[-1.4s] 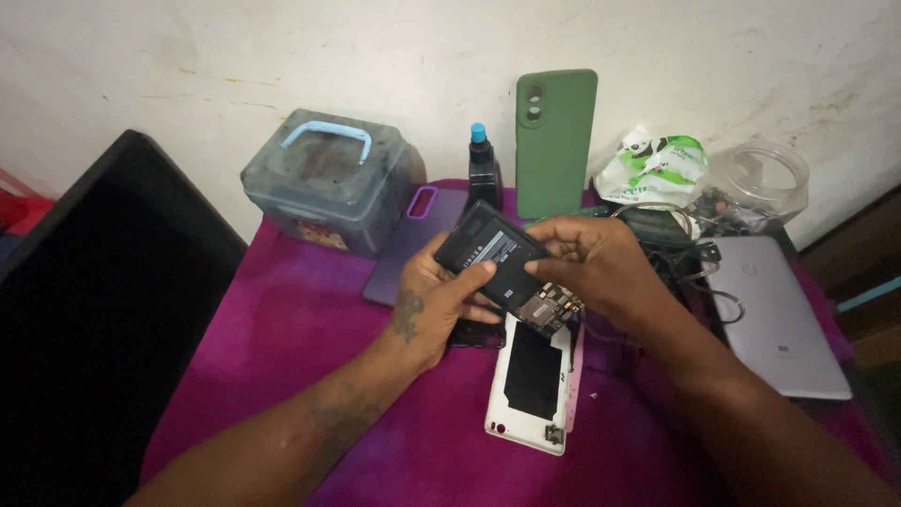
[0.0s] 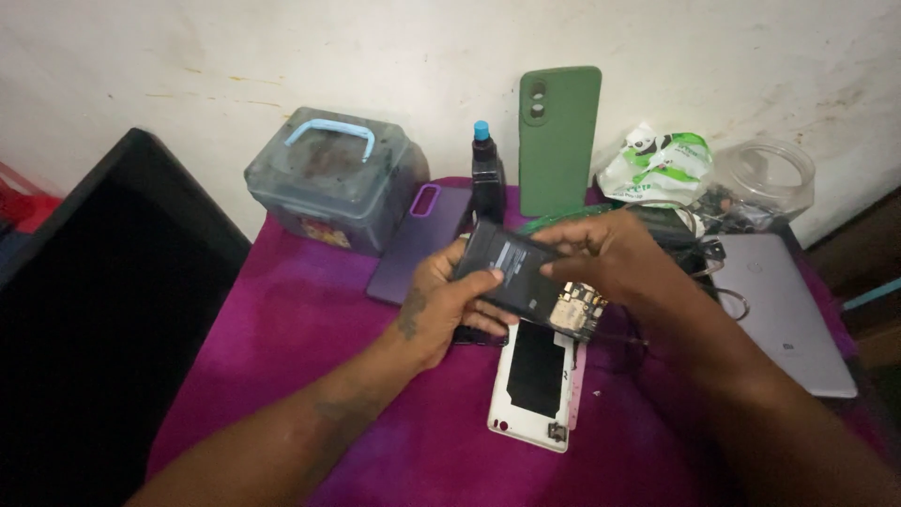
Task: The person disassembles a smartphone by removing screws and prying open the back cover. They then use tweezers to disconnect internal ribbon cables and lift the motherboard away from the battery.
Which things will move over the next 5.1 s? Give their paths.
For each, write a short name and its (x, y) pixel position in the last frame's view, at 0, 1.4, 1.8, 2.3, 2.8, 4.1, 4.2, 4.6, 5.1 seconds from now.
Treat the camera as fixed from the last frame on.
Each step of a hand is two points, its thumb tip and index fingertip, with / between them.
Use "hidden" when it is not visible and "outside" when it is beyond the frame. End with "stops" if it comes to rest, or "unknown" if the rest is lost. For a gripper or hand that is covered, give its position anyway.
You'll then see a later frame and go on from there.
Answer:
opened black smartphone: (529, 282) (515, 264) (501, 256) (501, 256) (487, 251) stops
white phone back cover: (536, 375) (536, 375) (536, 375) (536, 375) (536, 375) (536, 375) (536, 375) (536, 375) (519, 365)
left hand: (507, 278)/(499, 272) (520, 280)/(524, 245) (511, 272)/(507, 226) (512, 264)/(512, 234) (496, 265)/(490, 229) (487, 266)/(482, 231) stops
right hand: (542, 275)/(529, 239) (537, 241)/(573, 146) (546, 245)/(550, 214) (507, 248)/(507, 226) (573, 226)/(581, 244) (605, 351)/(588, 361) (605, 359)/(577, 389) (599, 392)/(573, 385) (591, 390)/(550, 396)

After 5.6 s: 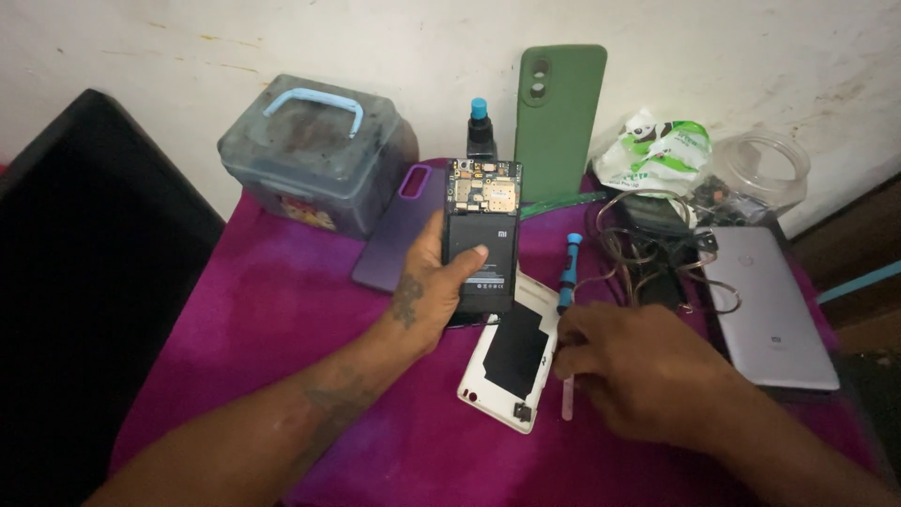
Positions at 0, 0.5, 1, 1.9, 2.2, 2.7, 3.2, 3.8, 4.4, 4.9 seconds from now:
opened black smartphone: (480, 237) (483, 236) (483, 236) (487, 239) (490, 242) (494, 243) (497, 245) (497, 249) stops
pink tweezers: (569, 377) (571, 378) (570, 383) (578, 356) (650, 261) (661, 230) (627, 174) (588, 218) (587, 208) (586, 207)
left hand: (485, 251)/(478, 216) (488, 250)/(481, 217) (488, 249)/(483, 215) (492, 257)/(488, 215) (494, 258)/(492, 216) (498, 262)/(496, 221) (501, 261)/(496, 217) (508, 264)/(508, 223) stops
right hand: (576, 380)/(557, 379) (578, 377)/(555, 377) (587, 384)/(564, 388) (580, 364)/(570, 361) (641, 248)/(646, 251) (662, 222)/(654, 212) (591, 180)/(593, 166) (551, 219)/(562, 216) (552, 209)/(558, 201) (551, 208)/(557, 200)

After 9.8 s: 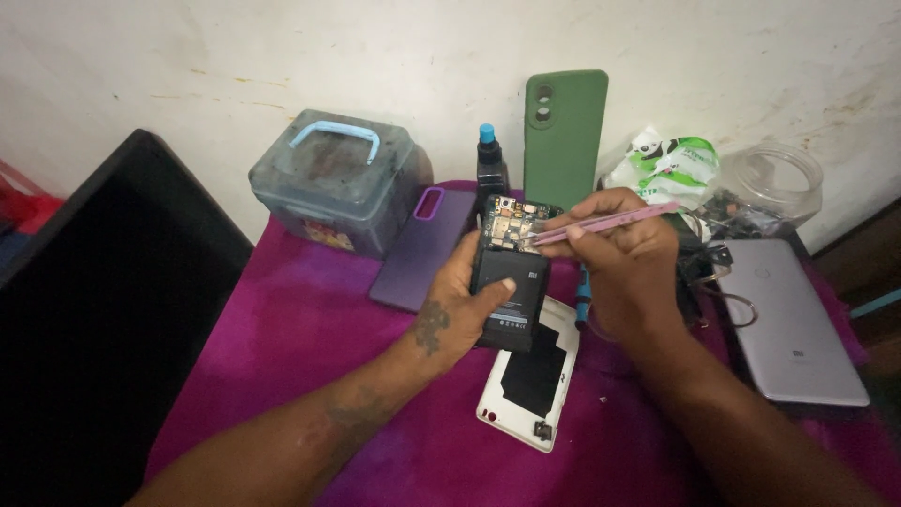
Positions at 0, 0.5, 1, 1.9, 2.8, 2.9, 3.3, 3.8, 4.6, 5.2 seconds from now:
pink tweezers: (601, 224) (588, 235) (588, 236) (587, 228) stops
right hand: (569, 227)/(574, 215) (556, 238)/(557, 226) (553, 239)/(556, 229) (554, 231)/(555, 229) (549, 237)/(551, 231) stops

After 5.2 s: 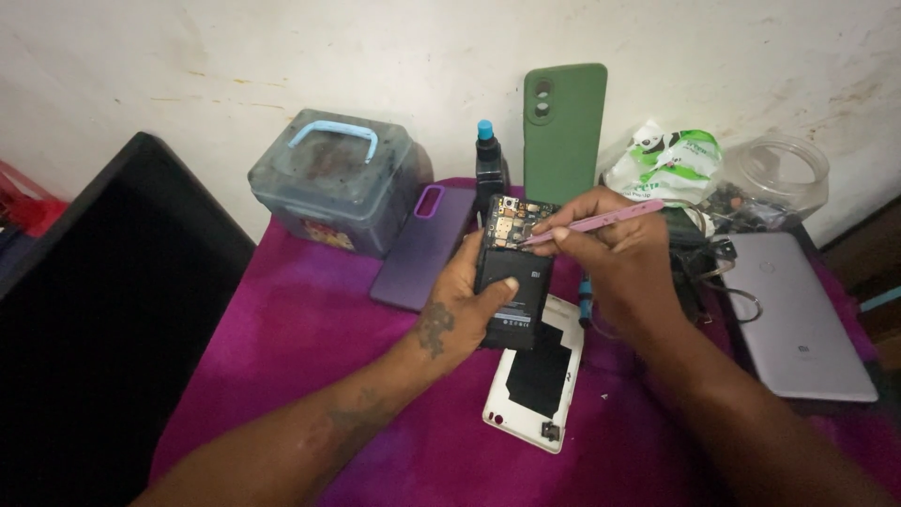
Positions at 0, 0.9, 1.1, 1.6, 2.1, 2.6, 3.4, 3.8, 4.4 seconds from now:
right hand: (548, 229)/(547, 225) (552, 226)/(551, 219) (546, 232)/(550, 221) (546, 237)/(548, 232) (553, 229)/(553, 225) (568, 220)/(570, 213) (552, 231)/(554, 222) (553, 233)/(551, 228) (554, 236)/(554, 236)

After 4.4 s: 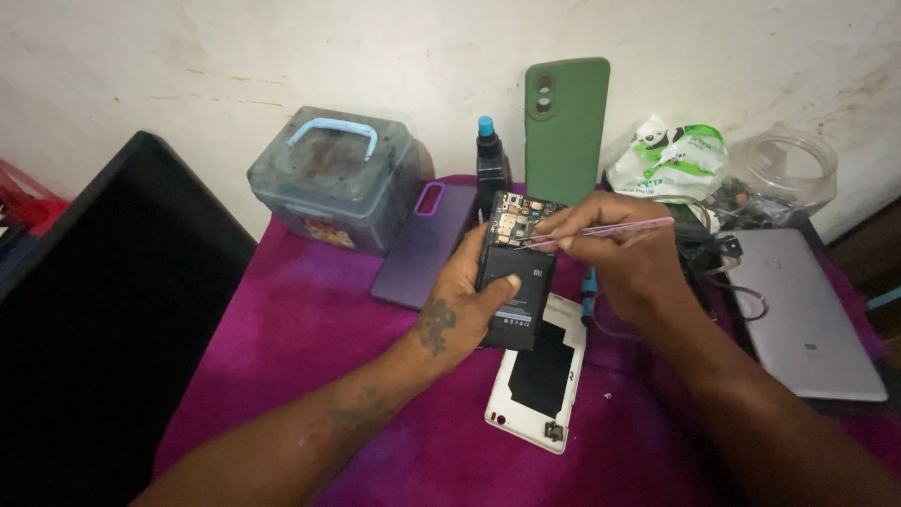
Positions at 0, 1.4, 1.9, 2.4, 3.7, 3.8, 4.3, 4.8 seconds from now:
pink tweezers: (594, 232) (612, 219) (599, 231) (594, 242) (585, 221) (583, 225) stops
right hand: (556, 232)/(556, 232) (578, 227)/(578, 218) (574, 231)/(572, 198) (585, 211)/(574, 207) (567, 223)/(577, 182) (563, 228)/(573, 187) (558, 235)/(558, 202) (556, 232)/(556, 202)

